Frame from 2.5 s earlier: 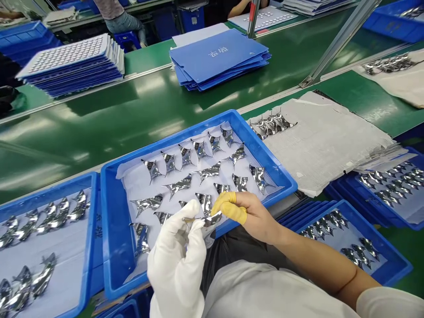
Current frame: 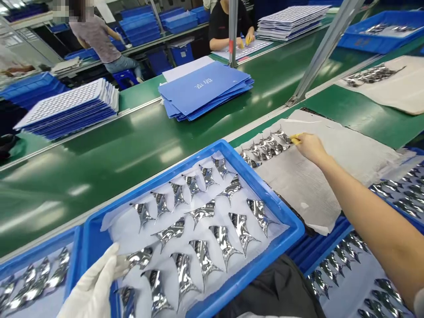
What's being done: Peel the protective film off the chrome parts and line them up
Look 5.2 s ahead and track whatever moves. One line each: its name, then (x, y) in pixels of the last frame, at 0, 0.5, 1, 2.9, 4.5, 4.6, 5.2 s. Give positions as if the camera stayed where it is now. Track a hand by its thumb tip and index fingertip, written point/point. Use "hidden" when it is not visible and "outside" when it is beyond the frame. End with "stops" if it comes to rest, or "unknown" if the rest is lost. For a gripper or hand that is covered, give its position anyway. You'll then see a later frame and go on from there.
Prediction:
curved chrome part: (142, 213) (140, 210) (153, 308) outside outside outside outside
left hand: (120, 249)/(119, 247) (145, 221)/(141, 218) (150, 281)/(156, 269) (162, 297)/(161, 262) (173, 294)/(183, 261) (171, 294)/(181, 265) outside
right hand: (296, 140)/(296, 140) (263, 177)/(257, 170) (186, 284)/(174, 277) outside outside outside outside

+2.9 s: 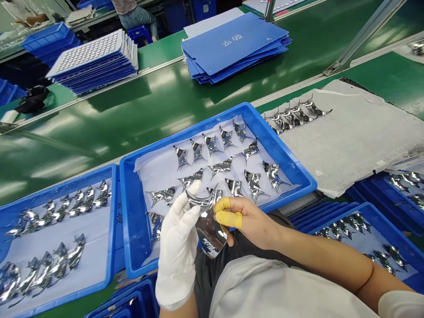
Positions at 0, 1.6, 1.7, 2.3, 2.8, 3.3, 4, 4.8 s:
curved chrome part: (211, 225) (208, 237) (208, 238) (212, 218) (211, 218) (214, 225) (150, 173) (148, 172)
left hand: (198, 202)/(193, 185) (206, 203)/(210, 190) (204, 203)/(208, 192) (216, 231)/(202, 219) (204, 227)/(190, 214) (196, 200)/(197, 187) (139, 163)/(140, 166) (179, 161)/(176, 161)
right hand: (213, 216)/(220, 223) (208, 243)/(220, 238) (209, 241)/(220, 239) (217, 226)/(218, 232) (221, 225)/(224, 229) (222, 223)/(226, 228) (217, 198)/(213, 202) (221, 196)/(216, 200)

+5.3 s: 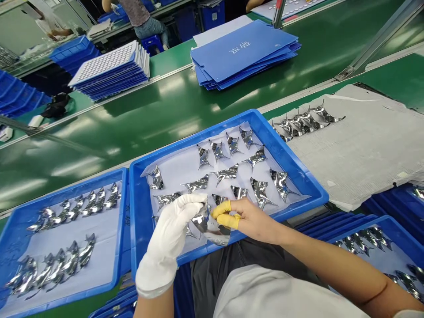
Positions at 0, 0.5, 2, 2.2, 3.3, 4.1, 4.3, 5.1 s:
curved chrome part: (209, 221) (201, 226) (216, 239) (214, 234) (215, 225) (214, 245) (214, 227) (217, 230)
left hand: (200, 204)/(204, 197) (206, 230)/(191, 196) unknown
right hand: (217, 219)/(213, 222) (219, 239)/(216, 244) (219, 219)/(224, 229) (220, 219)/(224, 228) (219, 234)/(226, 231) (216, 245)/(223, 242) (219, 237)/(222, 237) (222, 232)/(219, 232)

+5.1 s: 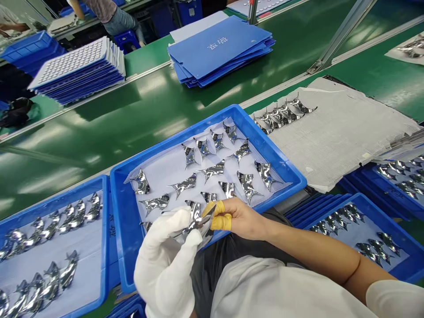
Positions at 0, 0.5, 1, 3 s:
curved chrome part: (199, 225) (199, 235) (200, 225) (157, 175)
curved chrome part: (189, 155) (189, 155) (189, 155) (202, 208)
left hand: (193, 232)/(177, 220) (180, 216)/(177, 205) (180, 200)/(187, 198) (176, 202)/(187, 196)
right hand: (208, 227)/(206, 228) (208, 237)/(210, 237) (201, 219)/(208, 225) (209, 211)/(212, 212)

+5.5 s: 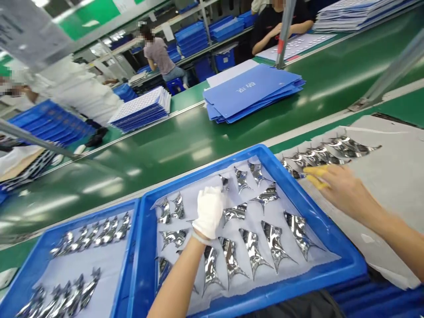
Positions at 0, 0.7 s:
curved chrome part: (223, 183) (216, 293)
left hand: (220, 194)/(222, 190) (207, 249)/(208, 240)
right hand: (308, 176)/(303, 175) (225, 289)/(227, 290)

